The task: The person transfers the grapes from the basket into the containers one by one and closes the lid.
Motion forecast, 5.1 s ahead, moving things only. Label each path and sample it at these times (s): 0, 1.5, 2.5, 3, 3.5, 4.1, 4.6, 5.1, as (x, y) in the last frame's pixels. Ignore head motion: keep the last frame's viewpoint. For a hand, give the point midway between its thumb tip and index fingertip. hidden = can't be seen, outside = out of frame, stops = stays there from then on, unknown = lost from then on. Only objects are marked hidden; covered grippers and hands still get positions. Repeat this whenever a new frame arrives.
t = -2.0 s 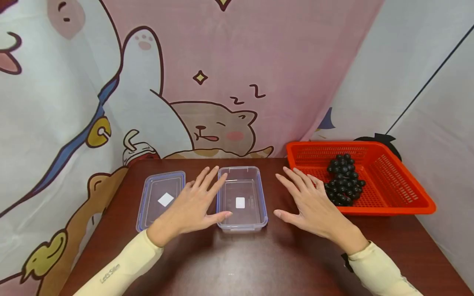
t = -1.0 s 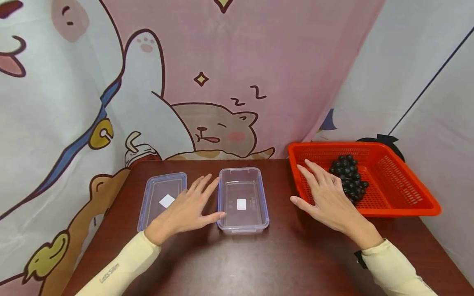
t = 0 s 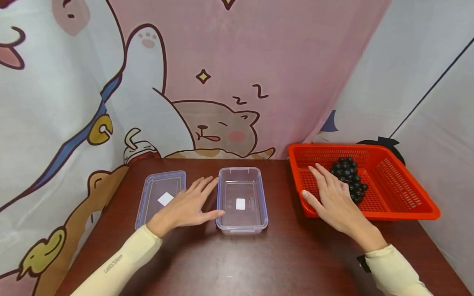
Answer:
bunch of black grapes: (353, 194) (353, 194) (353, 194) (353, 194) (353, 194) (353, 194) (353, 194) (333, 190)
right hand: (312, 181) (322, 180) (322, 182) (324, 182) (328, 184) (330, 184) (331, 186) (331, 192)

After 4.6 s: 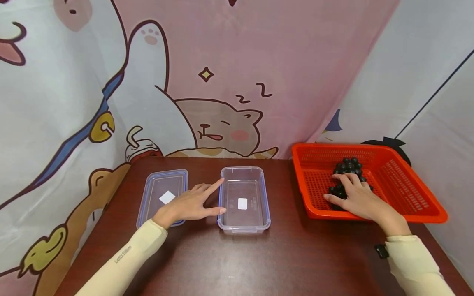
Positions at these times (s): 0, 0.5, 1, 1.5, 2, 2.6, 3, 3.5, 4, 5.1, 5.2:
bunch of black grapes: (343, 193) (342, 193) (341, 193) (342, 187) (343, 183) (344, 181) (346, 179) (345, 177) (344, 176) (338, 172) (337, 172)
right hand: (335, 187) (335, 193) (336, 196) (336, 190) (339, 182) (344, 178) (347, 173) (348, 169) (347, 166) (341, 161) (340, 160)

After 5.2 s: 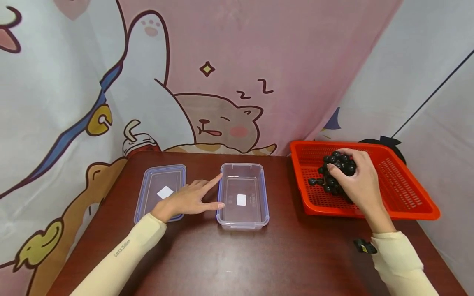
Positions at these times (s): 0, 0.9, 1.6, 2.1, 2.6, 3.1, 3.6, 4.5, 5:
bunch of black grapes: (336, 169) (322, 163) (309, 162) (294, 162) (284, 163) (273, 166) (266, 169) (252, 171) (250, 173)
right hand: (339, 158) (325, 152) (310, 150) (296, 151) (286, 152) (277, 156) (268, 158) (253, 162) (252, 164)

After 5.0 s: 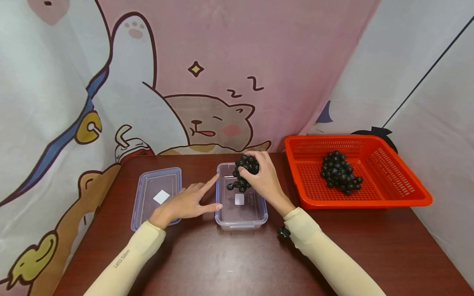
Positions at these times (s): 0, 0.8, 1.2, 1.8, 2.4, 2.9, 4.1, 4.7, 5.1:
bunch of black grapes: (245, 172) (240, 177) (239, 177) (238, 179) stops
right hand: (247, 162) (241, 168) (241, 168) (243, 169) (238, 176) (239, 180) (240, 180) (242, 180) (246, 176)

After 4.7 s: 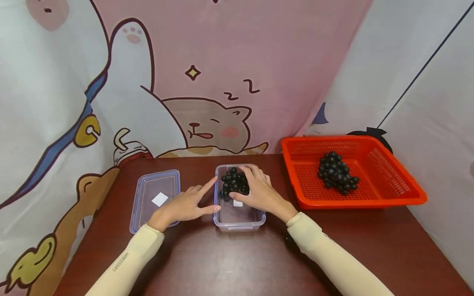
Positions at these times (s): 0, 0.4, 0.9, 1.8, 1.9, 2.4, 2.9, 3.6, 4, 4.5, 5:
right hand: (239, 181) (244, 176) (247, 173) (254, 170) (256, 169) (265, 165) (275, 162) (285, 157) (294, 156) (302, 159) (311, 159)

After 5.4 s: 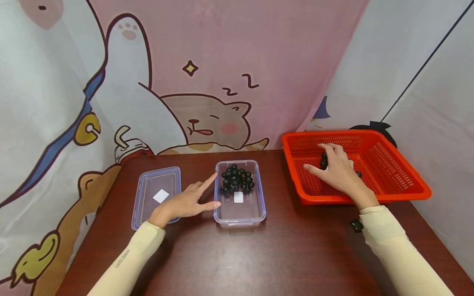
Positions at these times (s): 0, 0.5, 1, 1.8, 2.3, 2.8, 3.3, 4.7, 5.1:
right hand: (318, 155) (321, 155) (325, 155) (330, 159) (331, 161) (333, 163) (335, 165) (337, 162) (339, 158)

